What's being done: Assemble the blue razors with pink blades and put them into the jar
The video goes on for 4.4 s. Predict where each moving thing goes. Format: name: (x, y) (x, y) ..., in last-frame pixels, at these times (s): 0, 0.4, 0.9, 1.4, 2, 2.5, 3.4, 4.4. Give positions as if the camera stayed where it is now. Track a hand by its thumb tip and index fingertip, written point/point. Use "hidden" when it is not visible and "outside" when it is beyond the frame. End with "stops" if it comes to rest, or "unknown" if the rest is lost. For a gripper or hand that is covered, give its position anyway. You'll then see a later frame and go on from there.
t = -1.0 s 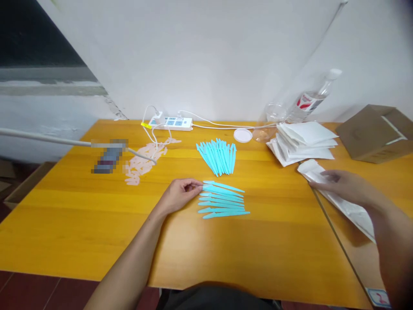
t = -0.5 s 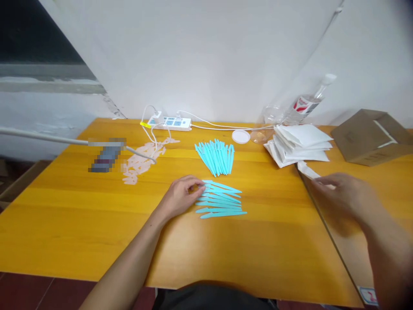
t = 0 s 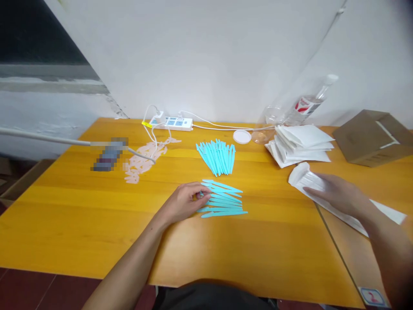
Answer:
white padded envelope: (342, 202) (284, 210) (289, 199) (295, 207) (292, 202) (278, 191) (273, 185) (275, 189)
blue razor: (223, 186) (223, 186) (223, 186) (223, 186) (233, 190) (259, 176) hidden hidden
blue razor: hidden hidden hidden hidden hidden (239, 192) hidden (209, 167)
left hand: (209, 197)/(213, 197) (257, 197)/(254, 190) (222, 227)/(230, 192) (229, 221)/(234, 191) (226, 194)/(223, 197) (244, 171)/(231, 171) unknown
right hand: (308, 185)/(316, 177) (273, 214)/(264, 192) (275, 205)/(270, 179) (272, 209)/(269, 181) (271, 209)/(267, 179) (262, 204)/(260, 170) (259, 197)/(259, 164) (258, 198)/(259, 166)

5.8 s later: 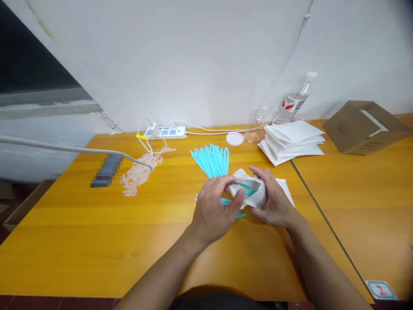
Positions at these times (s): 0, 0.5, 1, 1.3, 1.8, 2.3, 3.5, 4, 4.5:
blue razor: hidden (218, 200) (213, 199) (207, 180) hidden hidden hidden hidden hidden
blue razor: hidden (219, 207) (219, 207) (219, 207) (216, 202) (174, 179) hidden hidden hidden
blue razor: hidden (219, 210) (219, 210) (219, 210) (219, 210) (219, 210) (193, 184) hidden hidden
blue razor: hidden (220, 215) (220, 215) (220, 215) (220, 215) (220, 215) (220, 215) (223, 213) (213, 200)
left hand: (237, 189)/(230, 179) (210, 201)/(213, 202) (208, 202)/(205, 204) (227, 184)/(220, 181) (208, 200)/(211, 201) (198, 186)/(196, 178) (209, 192)/(207, 186) (215, 209)/(217, 211) (205, 203)/(205, 208)
right hand: (250, 203)/(249, 168) (251, 204)/(248, 170) (253, 203)/(249, 170) (251, 205)/(248, 169) (257, 206)/(259, 167) (253, 209)/(251, 172) (251, 207)/(249, 170) (255, 206)/(254, 167) (252, 203)/(245, 171)

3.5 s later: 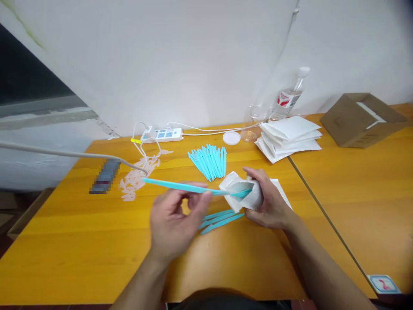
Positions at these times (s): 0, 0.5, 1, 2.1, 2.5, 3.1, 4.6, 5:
white padded envelope: (253, 193) (255, 191) (259, 192) (255, 193) (253, 192) (254, 192) (334, 153) (300, 167)
blue razor: (218, 214) (220, 213) (211, 201) hidden hidden hidden hidden hidden
blue razor: (218, 219) (218, 219) (218, 219) (217, 210) (196, 192) hidden hidden hidden
left hand: (203, 195)/(201, 188) (212, 210)/(215, 212) (203, 205)/(203, 210) (209, 215)/(211, 217) (208, 196)/(206, 194) (210, 229)/(213, 231) (196, 218)/(195, 192) (149, 207)/(150, 203)
right hand: (248, 206)/(243, 170) (252, 204)/(249, 166) (250, 202)/(240, 170) (247, 203)/(236, 172) (247, 203)/(239, 169) (248, 204)/(241, 169) (331, 165)/(324, 142) (270, 198)/(270, 175)

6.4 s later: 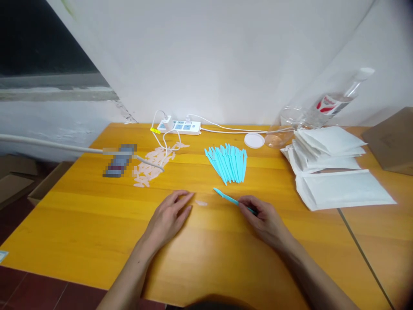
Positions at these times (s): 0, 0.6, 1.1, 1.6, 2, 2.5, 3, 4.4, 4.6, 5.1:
blue razor: (235, 201) (240, 204) (243, 198) (242, 196) (243, 197) (234, 203) (242, 208) stops
blue razor: hidden hidden hidden hidden hidden hidden hidden (234, 191) (233, 193) (235, 203)
translucent pink blade cap: (202, 203) hidden hidden (212, 190) (219, 193) (218, 206) (224, 209) stops
translucent pink blade cap: hidden hidden hidden hidden hidden hidden hidden (213, 189) (214, 192) (215, 198)
left hand: (190, 208)/(195, 195) (196, 199)/(197, 201) (203, 197)/(202, 202) (209, 188)/(205, 187) (212, 190)/(209, 191) (221, 210)/(223, 204) (190, 187)/(190, 181) (211, 190)/(212, 190) (213, 193)/(214, 192) (227, 208)/(233, 201)
right hand: (240, 206)/(238, 209) (243, 208)/(236, 208) (241, 202)/(237, 202) (242, 203)/(237, 202) (242, 203)/(237, 203) (237, 201)/(233, 199) (236, 164)/(238, 166) (241, 195)/(234, 195) (239, 197)/(232, 195) (242, 181)/(241, 183)

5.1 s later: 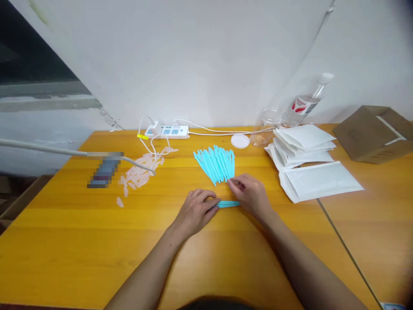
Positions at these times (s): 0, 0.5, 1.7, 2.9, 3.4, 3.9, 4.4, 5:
blue razor: hidden (233, 165) (228, 189) (228, 190) (228, 190) (227, 191) (222, 200) (222, 206)
translucent pink blade cap: (205, 200) (206, 208) stops
translucent pink blade cap: (120, 202) hidden (201, 186) hidden hidden (204, 188) hidden hidden
left hand: (217, 208)/(222, 201) (129, 202)/(131, 194) (198, 185)/(195, 179) (196, 191)/(198, 190) (196, 192)/(200, 189) (201, 191)/(205, 187) (217, 205)/(222, 195) (211, 199)/(215, 191)
right hand: (229, 180)/(228, 182) (232, 163)/(231, 166) (229, 192)/(222, 190) (229, 193)/(223, 189) (229, 193)/(224, 191) (229, 194)/(223, 192) (224, 199)/(222, 202) (227, 165)/(227, 164)

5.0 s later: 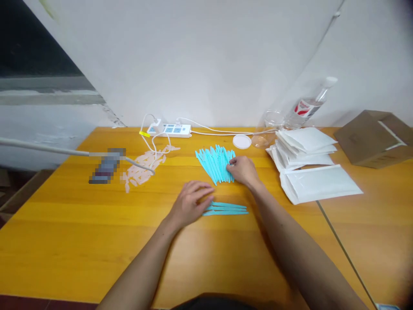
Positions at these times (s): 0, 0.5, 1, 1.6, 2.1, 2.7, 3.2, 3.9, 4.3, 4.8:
blue razor: (232, 166) (247, 177) (234, 183) (228, 190) (224, 192) (220, 202) (234, 210) stops
blue razor: hidden hidden hidden hidden hidden hidden (231, 167) (233, 182) (223, 187) (222, 191)
translucent pink blade cap: hidden hidden (133, 184) (207, 186) (210, 191) hidden hidden (216, 202) stops
translucent pink blade cap: hidden hidden hidden (126, 190) (126, 190) (126, 190) (126, 190) (133, 190) (199, 181) (205, 187)
left hand: (212, 199)/(216, 191) (130, 191)/(136, 183) (133, 188)/(136, 185) (208, 187)/(209, 185) (206, 191)/(208, 191) (216, 201)/(219, 195) (224, 211)/(227, 202) (134, 193)/(134, 192) (198, 180)/(197, 184) (202, 187)/(202, 189)
right hand: (229, 165)/(228, 165) (239, 174)/(234, 175) (235, 184)/(228, 182) (229, 191)/(223, 192) (227, 193)/(223, 197) (223, 200)/(222, 206) (222, 165)/(227, 163) (229, 182)/(221, 177) (231, 188)/(221, 186) (227, 191)/(218, 191)

